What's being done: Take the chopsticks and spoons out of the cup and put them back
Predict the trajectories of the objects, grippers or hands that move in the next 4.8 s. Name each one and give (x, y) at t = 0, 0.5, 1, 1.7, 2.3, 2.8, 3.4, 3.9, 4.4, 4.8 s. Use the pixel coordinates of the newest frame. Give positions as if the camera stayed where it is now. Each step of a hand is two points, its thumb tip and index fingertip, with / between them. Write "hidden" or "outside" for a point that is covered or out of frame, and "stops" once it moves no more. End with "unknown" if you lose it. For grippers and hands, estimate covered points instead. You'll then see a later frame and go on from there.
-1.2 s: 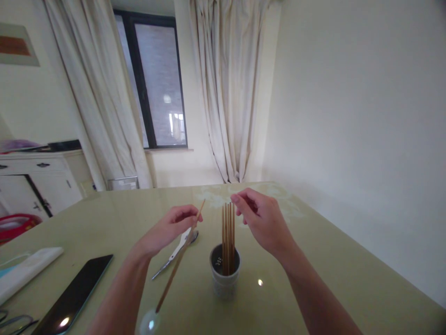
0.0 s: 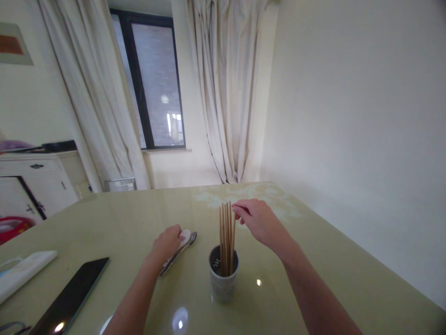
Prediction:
white ceramic spoon: (182, 241) (211, 227) (225, 243) (224, 265) stops
long thin metal spoon: (177, 255) (177, 255) (177, 255) (182, 255) (183, 236) (213, 240) (235, 233) (234, 240) (234, 244) (234, 244)
wide metal spoon: (166, 265) (166, 265) (166, 265) (166, 265) (166, 265) (182, 252) (192, 243) (191, 240) (206, 226) (220, 226)
left hand: (180, 235)/(180, 238) (215, 212)/(213, 215) (192, 230)/(192, 232) (189, 240)/(190, 239) (197, 211)/(194, 214) (216, 213)/(216, 213) (192, 244)/(193, 241) (191, 235)/(193, 236) (212, 211)/(209, 210) (221, 214)/(219, 211)
right hand: (236, 208)/(234, 220) (224, 205)/(222, 204) (225, 221)/(225, 226) (224, 251)/(223, 253) (215, 217)/(217, 221) (228, 205)/(227, 207) (242, 203)/(240, 206) (236, 222)/(236, 229) (223, 215)/(224, 211) (234, 201)/(231, 204)

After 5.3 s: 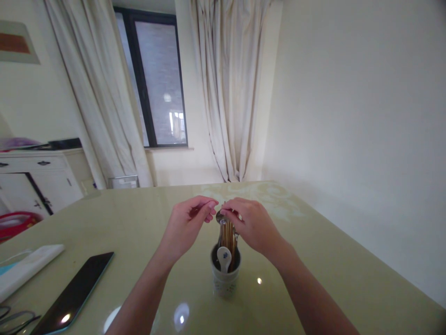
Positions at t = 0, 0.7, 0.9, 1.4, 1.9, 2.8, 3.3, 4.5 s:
gray ceramic cup: (225, 275) (225, 275) (225, 275) (227, 265) (267, 231) (275, 233) stops
bunch of wooden chopsticks: (229, 235) (229, 235) (229, 235) (229, 225) (271, 203) (276, 201) stops
white ceramic spoon: (224, 260) (224, 260) (224, 260) (227, 251) (268, 219) (278, 220) stops
long thin metal spoon: (236, 243) (236, 243) (236, 243) (237, 232) (278, 207) (284, 206) stops
wide metal spoon: (221, 230) (217, 241) (217, 241) (219, 232) (262, 209) (271, 211) stops
left hand: (215, 203)/(217, 207) (190, 239)/(197, 227) (196, 256)/(204, 242) (197, 249)/(204, 246) (201, 246)/(204, 250) (209, 248)/(208, 257) (215, 270)/(216, 273) (216, 275)/(222, 280)
right hand: (224, 211)/(222, 216) (261, 230)/(254, 227) (245, 248)/(246, 232) (222, 268)/(231, 238) (261, 232)/(268, 219) (226, 253)/(224, 235) (206, 282)/(208, 263) (208, 278)/(211, 270)

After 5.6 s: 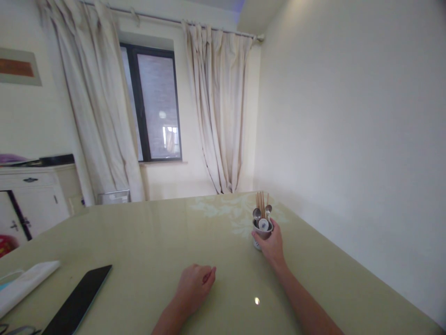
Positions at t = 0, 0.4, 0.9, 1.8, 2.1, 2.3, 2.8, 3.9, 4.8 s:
gray ceramic cup: (262, 235) (254, 239) (230, 252) (210, 277) stops
bunch of wooden chopsticks: (261, 207) (254, 209) (227, 219) (210, 234) (210, 235) (210, 234) (210, 238) (183, 214) (169, 237)
white ceramic spoon: (263, 225) (256, 228) (230, 241) (212, 261) (212, 260) (214, 256) stops
long thin metal spoon: (268, 212) (260, 214) (234, 223) (217, 238) (217, 238) (213, 235) stops
wide metal spoon: (256, 217) (249, 220) (222, 232) (203, 249) stops
left hand: (215, 267)/(205, 284) (215, 268)/(206, 284) (206, 257)/(200, 271) (204, 249)/(205, 257) (204, 248)/(206, 255) (197, 240)/(203, 245) (214, 217)/(218, 223) (178, 193)/(183, 196) (183, 219)/(179, 222)
right hand: (254, 230)/(269, 219) (248, 234)/(260, 221) (221, 254)/(233, 231) (208, 283)/(215, 246) (207, 284)/(215, 246) (223, 262)/(220, 238) (209, 216)/(209, 221) (198, 225)/(194, 218) (210, 252)/(208, 244)

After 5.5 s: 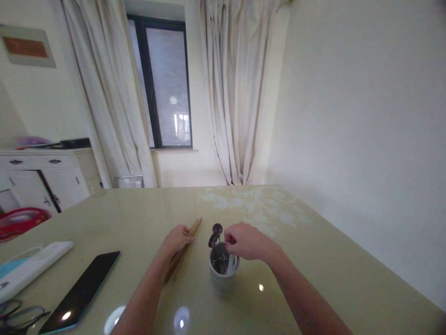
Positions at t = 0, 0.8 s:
right hand: (228, 247)/(230, 251) (221, 227)/(220, 232)

